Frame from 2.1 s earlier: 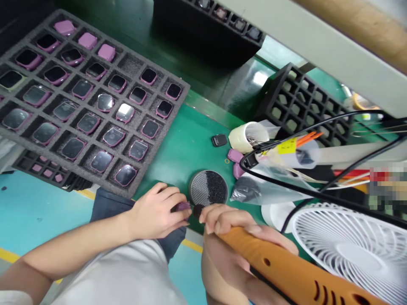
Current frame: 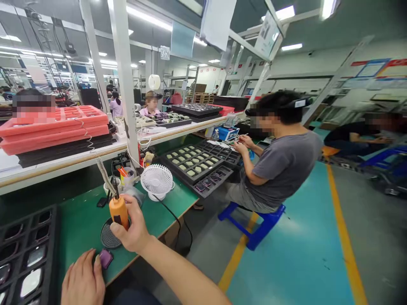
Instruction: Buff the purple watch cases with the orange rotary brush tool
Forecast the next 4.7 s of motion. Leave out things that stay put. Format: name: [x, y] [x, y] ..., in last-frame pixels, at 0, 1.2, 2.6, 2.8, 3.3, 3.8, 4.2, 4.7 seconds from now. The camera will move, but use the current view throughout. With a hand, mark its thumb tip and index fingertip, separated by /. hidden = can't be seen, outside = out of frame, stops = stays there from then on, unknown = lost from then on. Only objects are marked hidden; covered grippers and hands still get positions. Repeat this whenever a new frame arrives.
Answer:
orange rotary tool: [119, 213] [122, 196] [111, 211] [113, 211] [106, 215] [109, 213] [120, 202] [120, 202]
purple watch case: [106, 258] [103, 255] [115, 258] [116, 258] [117, 258] [116, 258] [115, 260] [118, 256]
left hand: [98, 262]/[97, 249] [108, 257]/[112, 249] [116, 260]/[117, 252] [116, 259]/[117, 251] [117, 259]/[117, 251] [115, 258]/[116, 251] [114, 267]/[117, 252] [115, 266]/[117, 253]
right hand: [107, 229]/[114, 210] [120, 204]/[120, 194] [119, 208]/[106, 210] [121, 209]/[107, 211] [113, 211]/[100, 213] [116, 212]/[104, 211] [124, 202]/[116, 201] [124, 203]/[115, 202]

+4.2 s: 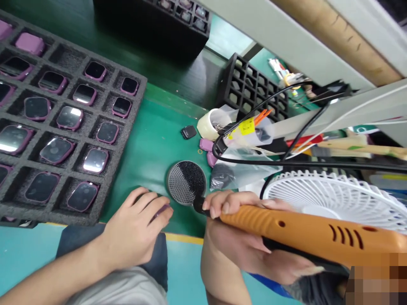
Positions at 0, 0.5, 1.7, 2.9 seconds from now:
orange rotary tool: [299, 234] [296, 233] [272, 250] [263, 251]
left hand: [162, 222]/[173, 211] [164, 224]/[172, 213] [174, 228]/[174, 215] [173, 227]/[176, 214]
right hand: [333, 267]/[268, 203] [331, 269]/[266, 204] [302, 287]/[252, 220] [275, 274]/[252, 231]

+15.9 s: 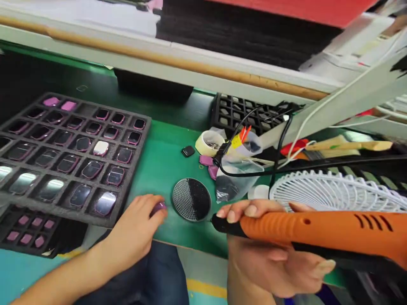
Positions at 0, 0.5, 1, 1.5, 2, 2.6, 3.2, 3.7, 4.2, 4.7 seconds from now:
orange rotary tool: [318, 234] [274, 220] [273, 223] [262, 223] [257, 222] [247, 230] [230, 224] [207, 221] [240, 221] [256, 218]
purple watch case: [159, 208] [160, 207] [160, 204] [160, 198] [158, 194] [154, 198] [148, 195] [138, 196] [142, 204] [148, 202]
left hand: [156, 218]/[167, 211] [159, 224]/[168, 215] [165, 226]/[171, 213] [170, 232]/[176, 222] [170, 232]/[176, 222] [173, 237]/[175, 227] [175, 238]/[176, 226] [176, 236]/[175, 225] [166, 237]/[176, 226] [167, 230]/[173, 226]
right hand: [319, 251]/[283, 203] [285, 247]/[249, 199] [296, 248]/[252, 198] [314, 267]/[239, 200] [301, 256]/[233, 199] [257, 233]/[233, 209] [235, 224]/[217, 206] [217, 229]/[202, 209] [259, 239]/[221, 197] [289, 255]/[240, 197]

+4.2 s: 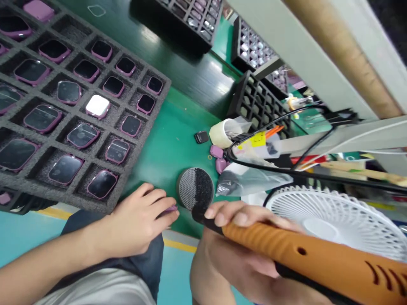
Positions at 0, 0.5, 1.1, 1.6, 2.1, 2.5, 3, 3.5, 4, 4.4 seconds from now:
orange rotary tool: [308, 257] [309, 245] [309, 248] [309, 249] [308, 249] [306, 250] [316, 274] [284, 252] [260, 247] [283, 249]
right hand: [336, 288]/[278, 217] [352, 300]/[289, 215] [341, 285]/[284, 214] [345, 284]/[282, 217] [338, 288]/[279, 217] [348, 291]/[279, 219] outside/[310, 239] [322, 290]/[271, 229] [256, 252]/[252, 226] [336, 293]/[260, 217]

